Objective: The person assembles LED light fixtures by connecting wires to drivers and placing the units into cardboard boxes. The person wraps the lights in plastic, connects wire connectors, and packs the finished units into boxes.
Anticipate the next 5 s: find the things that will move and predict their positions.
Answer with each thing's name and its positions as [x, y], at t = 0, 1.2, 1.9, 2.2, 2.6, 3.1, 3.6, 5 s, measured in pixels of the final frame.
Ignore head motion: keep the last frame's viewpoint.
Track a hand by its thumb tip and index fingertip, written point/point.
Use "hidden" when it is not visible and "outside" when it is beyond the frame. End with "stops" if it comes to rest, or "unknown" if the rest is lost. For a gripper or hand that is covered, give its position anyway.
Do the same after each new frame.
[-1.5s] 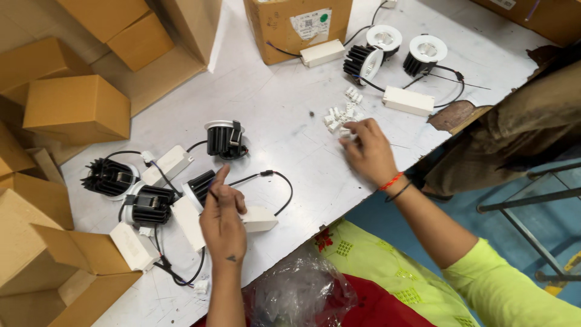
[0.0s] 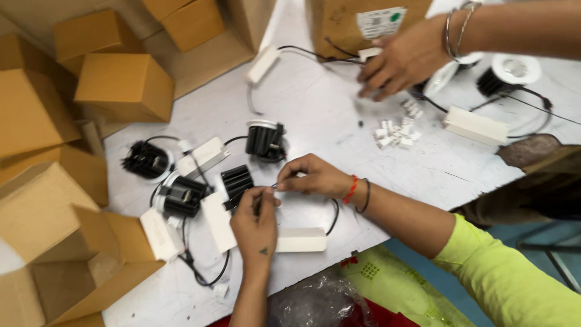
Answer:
small white wire connector: hidden hidden hidden hidden hidden [295, 169] [291, 181] [285, 188]
left hand: [267, 191]/[270, 192] [257, 197]/[257, 199] [274, 195]/[277, 196] stops
right hand: [281, 188]/[278, 189] [292, 187]/[288, 192] [288, 188]/[282, 188] [287, 190]/[284, 190] [283, 191]/[285, 189] [302, 172]/[287, 164] [298, 185]/[289, 177] [291, 191]/[287, 180]

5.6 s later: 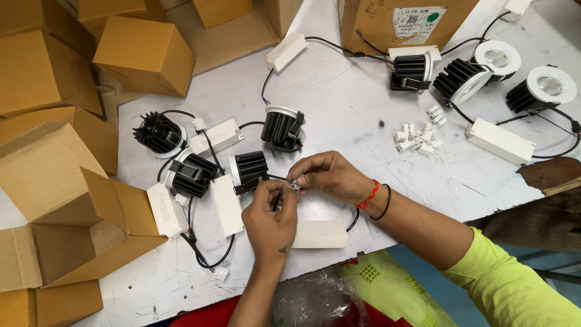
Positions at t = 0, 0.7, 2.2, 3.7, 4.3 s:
left hand: [289, 187]/[288, 187] [289, 191]/[289, 194] [283, 182]/[282, 175] [289, 185]/[293, 183] [291, 184]/[291, 182]
right hand: [302, 180]/[294, 178] [300, 184]/[317, 168] [303, 169]/[298, 162] [301, 186]/[296, 179] [304, 180]/[301, 180]

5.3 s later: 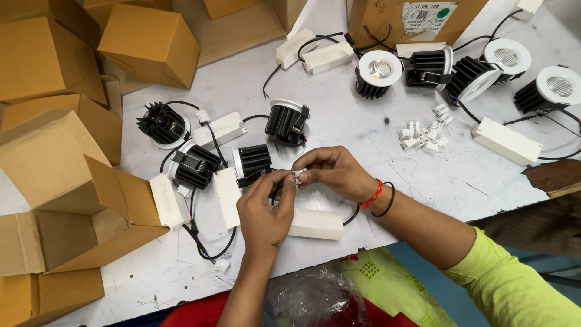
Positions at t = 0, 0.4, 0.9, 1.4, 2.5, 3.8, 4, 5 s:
small white wire connector: [299, 175] [299, 178] [300, 181] [305, 179] [295, 180] hidden hidden [336, 144]
left hand: [290, 178]/[288, 175] [293, 186]/[291, 186] [291, 189]/[287, 190] [296, 190]/[290, 191] [286, 186]/[285, 185] [288, 280]/[274, 275] [333, 299]/[311, 276] outside/[300, 277]
right hand: [306, 174]/[297, 166] [306, 177]/[319, 161] [304, 182]/[322, 164] [303, 185]/[324, 166] [302, 181]/[294, 173] unknown

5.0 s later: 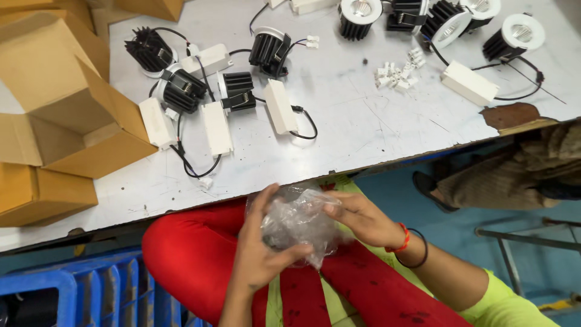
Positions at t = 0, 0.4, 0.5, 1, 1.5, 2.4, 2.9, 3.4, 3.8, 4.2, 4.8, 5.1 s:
black finned LED downlight with white rim: [270, 51] [270, 51] [270, 51] [270, 51] [270, 51] [273, 50] [339, 33] [385, 42] [396, 66] [362, 84] [348, 70] [350, 73]
white rectangular LED driver: [206, 62] [206, 62] [206, 62] [206, 62] [206, 62] [206, 62] [240, 73] [259, 78] [261, 83] [251, 74] [259, 83] [264, 96]
clear plastic bag: [304, 218] [309, 165] [298, 180] [297, 232] [262, 191] [237, 159] [243, 162] [263, 154] [279, 143] [293, 132] [282, 155] [271, 139]
left hand: [301, 241]/[279, 197] [220, 206]/[215, 199] [231, 209]/[227, 197] [252, 190]/[247, 180] [278, 203]/[230, 174] [229, 190]/[225, 174] [229, 172]/[223, 159] [254, 134]/[255, 120] [290, 132]/[294, 103] [305, 89]/[309, 81] [288, 128]/[300, 120] [303, 148]/[304, 137]
right hand: [332, 208]/[317, 211] [346, 161]/[340, 173] [327, 178]/[321, 184] [302, 251]/[294, 232] [279, 227]/[273, 209] [258, 64]/[297, 31] [367, 39]/[335, 38] [401, 56]/[378, 23] [421, 71]/[378, 53] [403, 75]/[356, 69] [371, 68]/[347, 61] [377, 55]/[351, 46]

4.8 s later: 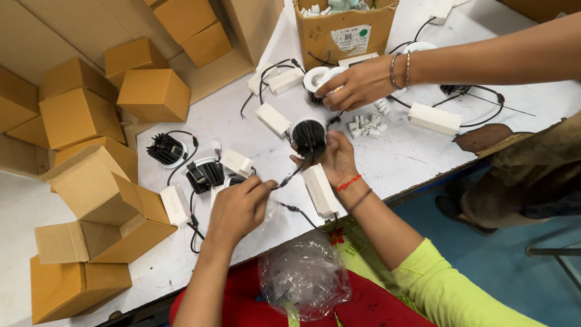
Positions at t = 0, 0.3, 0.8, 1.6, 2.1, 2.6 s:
black finned LED downlight with white rim: [233, 183] [233, 183] [233, 183] [233, 183] [234, 184] [265, 230]
black finned LED downlight with white rim: [309, 136] [314, 137] [296, 152] [242, 139] stops
clear plastic bag: [263, 216] [253, 204] [237, 185] [207, 229] [219, 259] [225, 225]
left hand: [265, 193]/[273, 184] [281, 206]/[281, 197] [234, 134]/[235, 138] [183, 196]/[171, 190] [191, 249]/[185, 250] [249, 227]/[246, 221]
right hand: [327, 131]/[309, 128] [331, 119]/[312, 116] [326, 108]/[305, 107] [306, 173]/[308, 142] [236, 201]/[238, 170] [272, 235]/[260, 211]

